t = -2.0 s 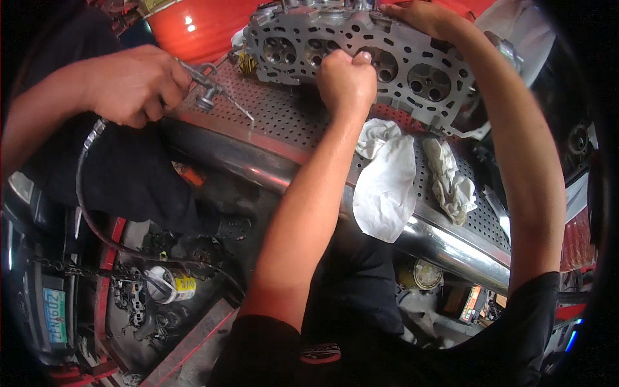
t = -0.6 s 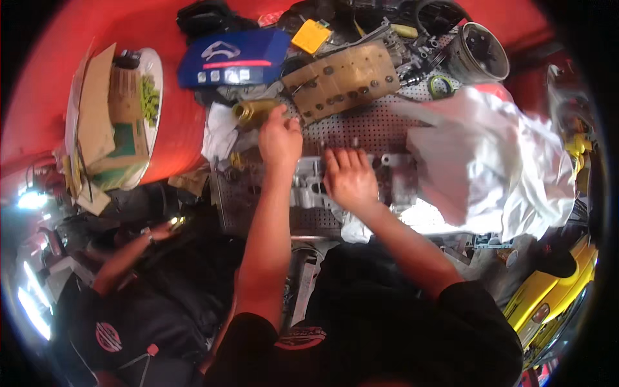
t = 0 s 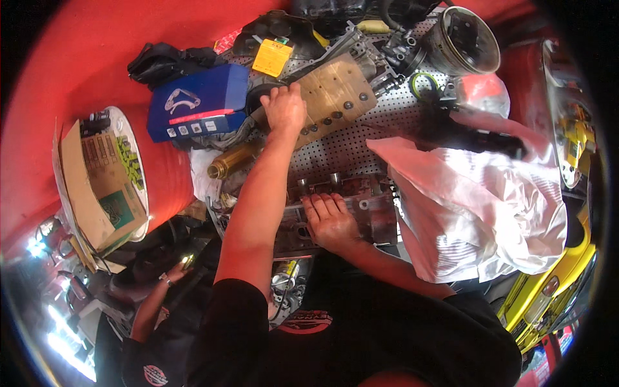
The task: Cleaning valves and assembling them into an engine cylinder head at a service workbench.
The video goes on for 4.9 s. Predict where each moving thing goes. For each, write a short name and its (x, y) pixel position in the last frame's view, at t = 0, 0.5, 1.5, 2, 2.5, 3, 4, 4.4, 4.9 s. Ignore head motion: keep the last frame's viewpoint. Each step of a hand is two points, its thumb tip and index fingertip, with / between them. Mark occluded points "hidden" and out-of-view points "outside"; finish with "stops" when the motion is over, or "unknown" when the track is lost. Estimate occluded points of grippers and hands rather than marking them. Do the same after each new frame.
metal engine valve: hidden (285, 96) (396, 304) (418, 302) (412, 308) (415, 340) (417, 371) (413, 365) (399, 364)
white paper towel: (347, 244) (347, 244) (347, 244) (346, 231) (353, 247) (399, 351) outside (402, 375) (390, 378)
left hand: (302, 103)/(294, 91) (281, 102)/(277, 88) (368, 269)/(362, 253) (345, 236)/(345, 232) (349, 241)/(344, 237) (398, 335)/(403, 326) (393, 378)/(401, 374) (402, 356)/(398, 359) (398, 363)/(392, 357)
right hand: (312, 221)/(311, 199) (311, 218)/(309, 198) (401, 305)/(398, 303) (421, 303)/(419, 302) (417, 308)/(415, 306) (409, 341)/(409, 341) (420, 371)/(413, 370) (411, 366)/(408, 364) (397, 366)/(391, 364)

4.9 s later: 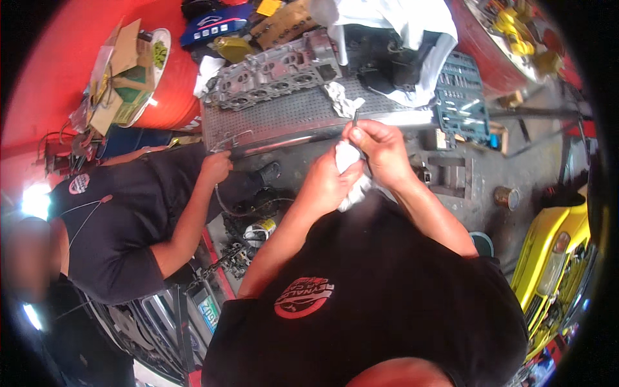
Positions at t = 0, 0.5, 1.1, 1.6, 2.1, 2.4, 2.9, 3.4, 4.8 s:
metal engine valve: (353, 127) (342, 145) (341, 146) (327, 138) (336, 139) (334, 146) (357, 165) (360, 188) hidden
white paper towel: (350, 172) (340, 192) (351, 185) (343, 157) (349, 163) (350, 169) (299, 143) (350, 196) (350, 156)
left hand: (362, 165)/(352, 157) (326, 162)/(346, 158) (348, 166)/(355, 167) (349, 146)/(347, 142) (352, 148)/(342, 138) (350, 152)/(342, 142) (290, 126)/(283, 120) (340, 192)/(350, 181) (345, 141)/(345, 141)
right hand: (350, 129)/(343, 133) (341, 146)/(336, 156) (339, 148)/(333, 155) (351, 158)/(355, 144) (358, 153)/(359, 156) (356, 160)/(358, 159) (365, 169)/(365, 183) (373, 185)/(380, 200) (360, 171)/(362, 166)

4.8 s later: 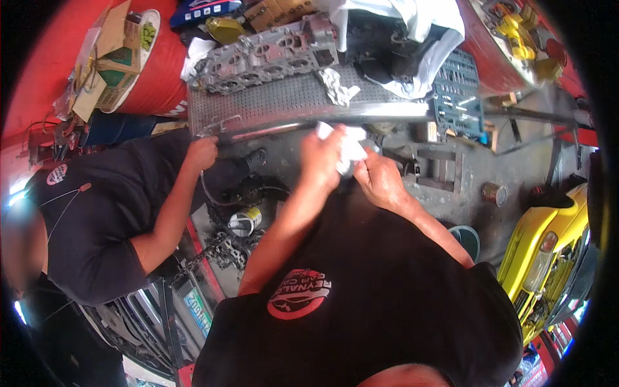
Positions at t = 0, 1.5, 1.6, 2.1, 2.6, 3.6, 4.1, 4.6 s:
metal engine valve: hidden hidden hidden (357, 139) (370, 123) (399, 141) (374, 134) (378, 135)
white paper towel: (346, 146) (369, 139) (364, 140) (353, 162) (338, 130) (357, 152) (338, 182) (354, 190)
left hand: (342, 130)/(341, 130) (364, 137)/(365, 124) (360, 137)/(359, 124) (357, 148)/(347, 146) (349, 127)/(344, 123) (373, 148)/(372, 128) (360, 160)/(372, 162) (370, 166)/(365, 164)
right hand: (359, 162)/(360, 157) (383, 128)/(371, 128) (378, 130)/(369, 132) (371, 128)/(361, 130) (359, 130)/(350, 130) (379, 146)/(381, 142) (369, 141)/(362, 149) (373, 139)/(369, 148)

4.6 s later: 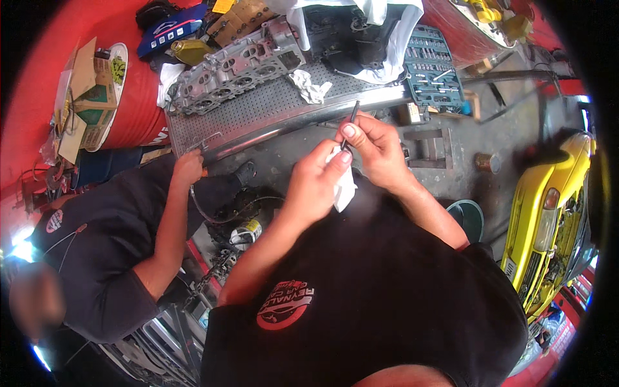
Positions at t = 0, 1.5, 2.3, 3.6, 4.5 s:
metal engine valve: (350, 124) (294, 125) (270, 129) (293, 144) (301, 154)
white paper towel: (342, 184) (275, 92) stops
left hand: (348, 157)/(345, 156) (205, 131)/(195, 125) (185, 142)/(187, 143) (278, 173)/(277, 171) (273, 170)/(273, 168)
right hand: (345, 129)/(344, 139) (294, 131)/(292, 132) (270, 133)/(270, 137) (296, 147)/(293, 152) (307, 152)/(303, 156)

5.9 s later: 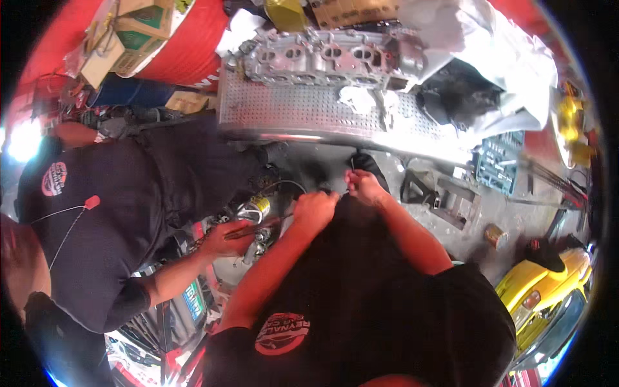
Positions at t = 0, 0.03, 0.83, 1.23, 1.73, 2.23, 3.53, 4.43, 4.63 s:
metal engine valve: (353, 172) (350, 174) (345, 175) (357, 167) (385, 149) (420, 204) (381, 232) (344, 227) (349, 219)
left hand: (328, 204)/(328, 200) (328, 204)/(328, 199) (329, 189)/(328, 188) (313, 164)/(312, 155) (375, 169)/(363, 135) (340, 191)/(331, 171) (363, 246)/(364, 233) (351, 226)/(345, 221) (354, 218)/(348, 208)
right hand: (351, 168)/(346, 176) (351, 167)/(346, 176) (342, 168)/(345, 180) (347, 155)/(345, 166) (417, 124)/(398, 121) (435, 210)/(433, 192) (411, 226)/(407, 215) (398, 213)/(396, 206) (367, 118)/(363, 102)

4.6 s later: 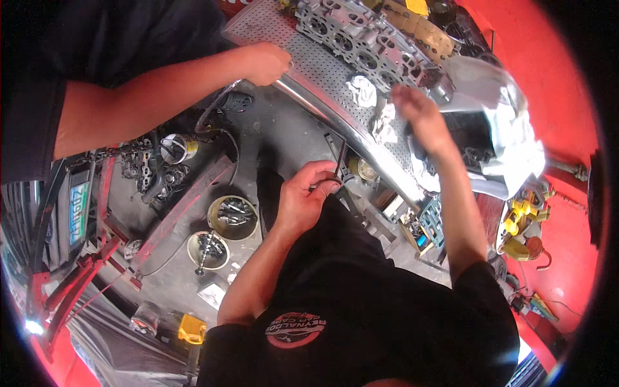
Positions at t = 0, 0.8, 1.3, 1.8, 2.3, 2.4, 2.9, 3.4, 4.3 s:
metal engine valve: (327, 181) (327, 65) (339, 57) (348, 51) (346, 49) (346, 49) (350, 44) hidden hidden
left hand: (333, 182)/(332, 169) (323, 74)/(323, 68) (340, 60)/(341, 55) (348, 52)/(347, 47) (343, 49)/(344, 47) (342, 49)/(343, 49) (352, 44)/(355, 55) (354, 44)/(348, 56) (289, 161)/(282, 158)
right hand: (398, 102)/(396, 90) (374, 6)/(372, 11) (378, 2)/(379, 10) outside/(385, 6) outside/(378, 6) (375, 1)/(377, 9) (369, 6)/(370, 10) (370, 10)/(373, 12) (329, 170)/(331, 155)

